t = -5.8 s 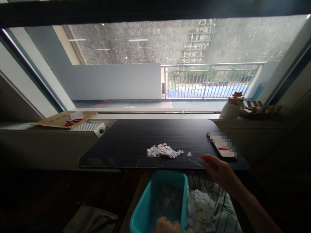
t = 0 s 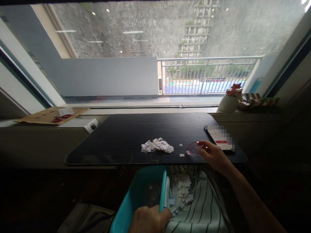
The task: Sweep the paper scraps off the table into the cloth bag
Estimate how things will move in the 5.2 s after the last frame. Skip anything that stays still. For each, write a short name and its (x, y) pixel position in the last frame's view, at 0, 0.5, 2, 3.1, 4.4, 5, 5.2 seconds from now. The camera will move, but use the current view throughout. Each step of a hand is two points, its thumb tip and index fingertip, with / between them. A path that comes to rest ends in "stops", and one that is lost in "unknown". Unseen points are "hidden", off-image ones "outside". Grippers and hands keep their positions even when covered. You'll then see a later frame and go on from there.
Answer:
teal plastic bin: (141, 196) (143, 196) (161, 192) (166, 186) (158, 189) (156, 188) (155, 188)
clear pink protractor: (195, 148) (198, 157) (198, 153) (190, 145) (187, 148) (191, 149) (195, 149)
striped cloth bag: (196, 202) (198, 203) (212, 202) (214, 202) (208, 202) (205, 203) (204, 203)
left hand: outside/(165, 225) outside/(167, 221) (181, 229)/(177, 228) (184, 220)/(183, 219) (177, 223)/(176, 221) (175, 231)/(175, 221) (171, 228)/(174, 220)
right hand: (199, 149)/(196, 146) (204, 157)/(201, 154) (203, 154)/(202, 154) (195, 148)/(192, 146) (192, 150)/(191, 150) (198, 150)/(196, 151) (200, 150)/(198, 151)

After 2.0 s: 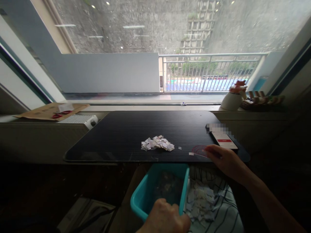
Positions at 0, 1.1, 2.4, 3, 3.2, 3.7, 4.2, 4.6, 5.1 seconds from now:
teal plastic bin: (161, 189) (167, 184) (158, 186) (157, 186) (155, 185) (158, 183) (166, 182) (161, 183) (156, 185)
clear pink protractor: (200, 151) (191, 143) (188, 146) (193, 147) (196, 147) (200, 158) (182, 158) (186, 147) (189, 144)
striped cloth bag: (213, 201) (215, 201) (209, 200) (206, 201) (205, 202) (208, 203) (213, 205) (209, 202) (206, 202)
left hand: (181, 226)/(176, 225) (184, 218)/(183, 217) (177, 220)/(176, 218) (174, 228)/(175, 218) (171, 226)/(174, 218) (176, 223)/(178, 216) (183, 219)/(183, 214) (179, 225)/(178, 217) (172, 224)/(173, 218)
right hand: (205, 153)/(204, 152) (196, 146)/(194, 144) (193, 148)/(192, 148) (200, 149)/(198, 149) (201, 148)/(200, 149) (207, 159)/(205, 160) (191, 160)/(188, 162) (190, 150)/(187, 148) (195, 146)/(193, 146)

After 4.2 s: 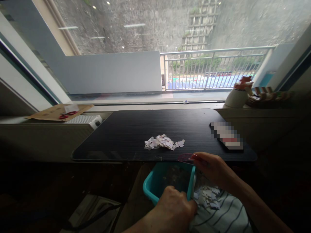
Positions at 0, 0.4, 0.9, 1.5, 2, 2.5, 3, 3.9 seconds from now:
teal plastic bin: (170, 181) (165, 182) (160, 184) stops
clear pink protractor: (186, 157) (189, 146) (192, 143) (194, 142) (200, 142) (200, 148) (194, 150) (195, 146)
striped cloth bag: (219, 205) (214, 202) (211, 202) (211, 201) (211, 201) (212, 202) stops
left hand: (188, 218)/(187, 213) (184, 224)/(183, 216) (177, 222)/(178, 217) (177, 222)/(178, 217) (177, 222)/(179, 215) (178, 221)/(179, 215) (180, 224)/(181, 219) (181, 221)/(181, 219)
right hand: (195, 159)/(192, 161) (194, 149)/(191, 147) (199, 145)/(196, 145) (199, 143)/(197, 144) (205, 144)/(203, 144) (205, 149)/(203, 150) (199, 149)/(198, 151) (201, 148)/(198, 149)

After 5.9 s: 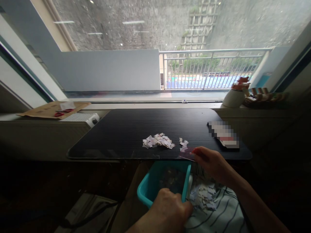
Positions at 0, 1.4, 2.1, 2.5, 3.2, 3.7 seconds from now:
teal plastic bin: (164, 181) (152, 182) (140, 183) (139, 183) (141, 182) (142, 182)
clear pink protractor: (188, 154) (194, 147) (192, 148) (193, 146) (196, 147) (195, 151)
striped cloth bag: (214, 202) (202, 197) (190, 195) (190, 195) (194, 196) (192, 196)
left hand: (183, 226)/(183, 217) (166, 222)/(171, 216) (155, 218)/(160, 210) (153, 220)/(160, 213) (155, 219)/(162, 213) (157, 220)/(164, 210)
right hand: (193, 157)/(192, 158) (200, 148)/(198, 149) (199, 149)/(198, 150) (197, 146)/(196, 147) (201, 147)/(200, 148) (202, 151)/(199, 152)

